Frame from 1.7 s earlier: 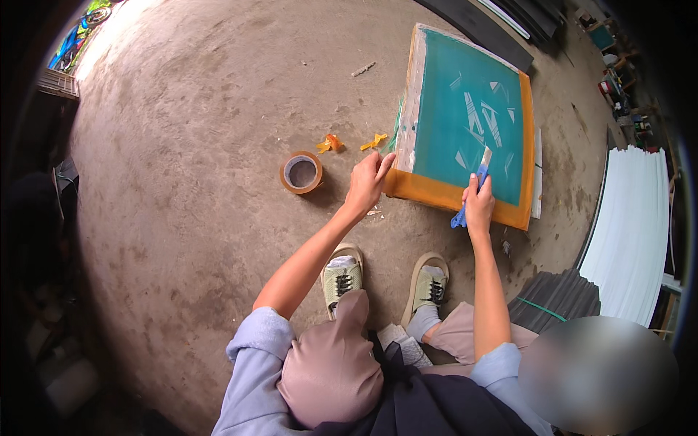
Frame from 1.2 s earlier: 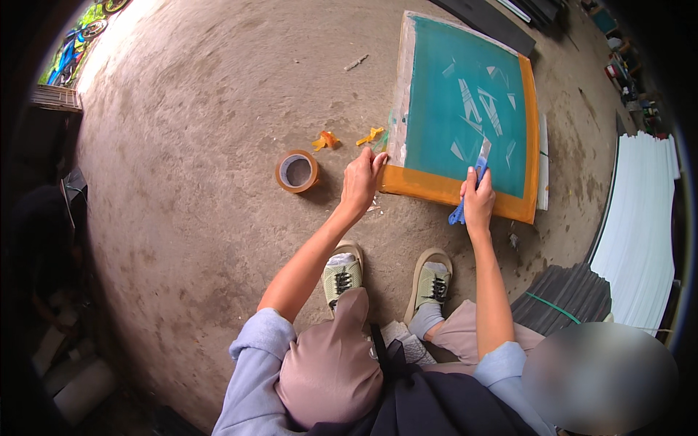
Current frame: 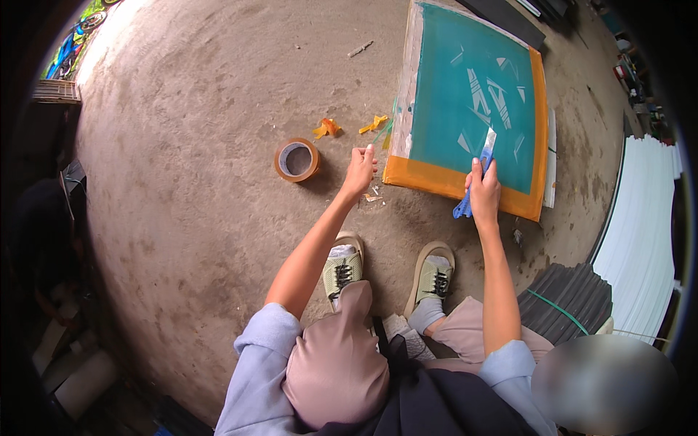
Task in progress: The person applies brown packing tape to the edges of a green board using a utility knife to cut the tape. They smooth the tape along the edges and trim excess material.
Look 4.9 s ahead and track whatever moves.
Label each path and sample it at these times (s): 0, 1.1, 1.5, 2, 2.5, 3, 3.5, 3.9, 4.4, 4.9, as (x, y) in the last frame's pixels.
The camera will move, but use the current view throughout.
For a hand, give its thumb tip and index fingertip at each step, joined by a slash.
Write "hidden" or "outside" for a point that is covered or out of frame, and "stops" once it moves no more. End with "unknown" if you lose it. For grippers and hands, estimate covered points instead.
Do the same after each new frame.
blue utility knife: (482, 167) (484, 167) (481, 167) (479, 168) (477, 166) (358, 155) (328, 180) (321, 180) stops
left hand: (375, 146)/(372, 153) (384, 173)/(379, 164) (405, 185)/(382, 181) (394, 184)/(382, 179) (389, 205)/(365, 176) (361, 188)/(361, 177) (330, 197)/(319, 180) (290, 154)/(275, 136) (427, 183)/(416, 139) (389, 122)/(368, 139)
right hand: (475, 159)/(476, 167) (476, 161)/(480, 171) (473, 160)/(477, 169) (471, 161)/(476, 170) (471, 160)/(477, 167) (348, 155)/(348, 154) (440, 210)/(442, 175) (590, 187)/(600, 162) (454, 196)/(455, 168) (510, 217)/(499, 210)

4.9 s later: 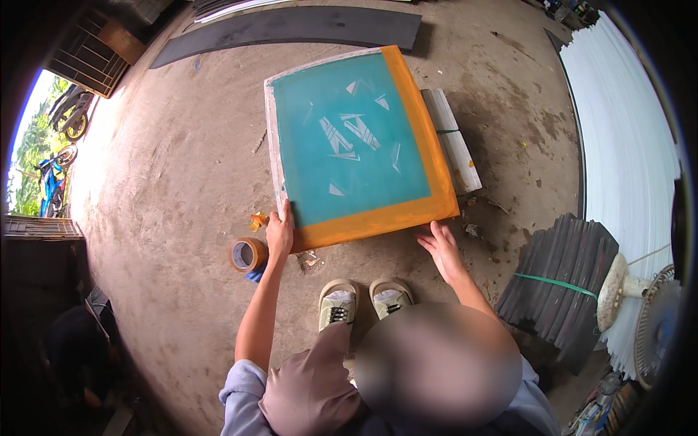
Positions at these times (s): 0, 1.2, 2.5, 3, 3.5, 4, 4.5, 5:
green framed screen board: (353, 144) outside (362, 145) (365, 143) (368, 138) (366, 137) (371, 138) (373, 136)
left hand: (286, 201)/(285, 218) (97, 246)/(132, 177) (262, 186)/(274, 199) (273, 186)/(273, 198) (270, 191)/(272, 201) (261, 195)/(266, 201) stops
right hand: (434, 223)/(427, 220) (536, 136)/(498, 102) (464, 131)/(471, 123) (454, 138)/(468, 119) (422, 96)/(435, 72) (425, 78)/(431, 64) (430, 82)/(437, 69) (445, 96)/(454, 90)

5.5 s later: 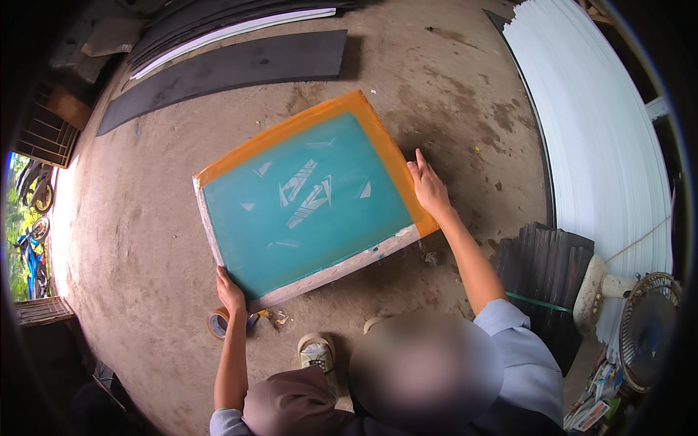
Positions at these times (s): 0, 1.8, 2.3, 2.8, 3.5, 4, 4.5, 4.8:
green framed screen board: (310, 198) (293, 191) stops
brown packing tape roll: (219, 324) (219, 324) (218, 322) (196, 432) (282, 434) (309, 428) (312, 432) (307, 430)
left hand: (217, 266)/(225, 269) (231, 348)/(219, 344) (235, 333)/(229, 330) outside/(188, 417) outside outside outside outside
right hand: (411, 163)/(421, 151) (297, 221)/(293, 217) (250, 327)/(234, 321) outside/(167, 419) (307, 409)/(283, 422) (340, 399)/(314, 419) (335, 402)/(312, 422) (332, 405)/(312, 420)

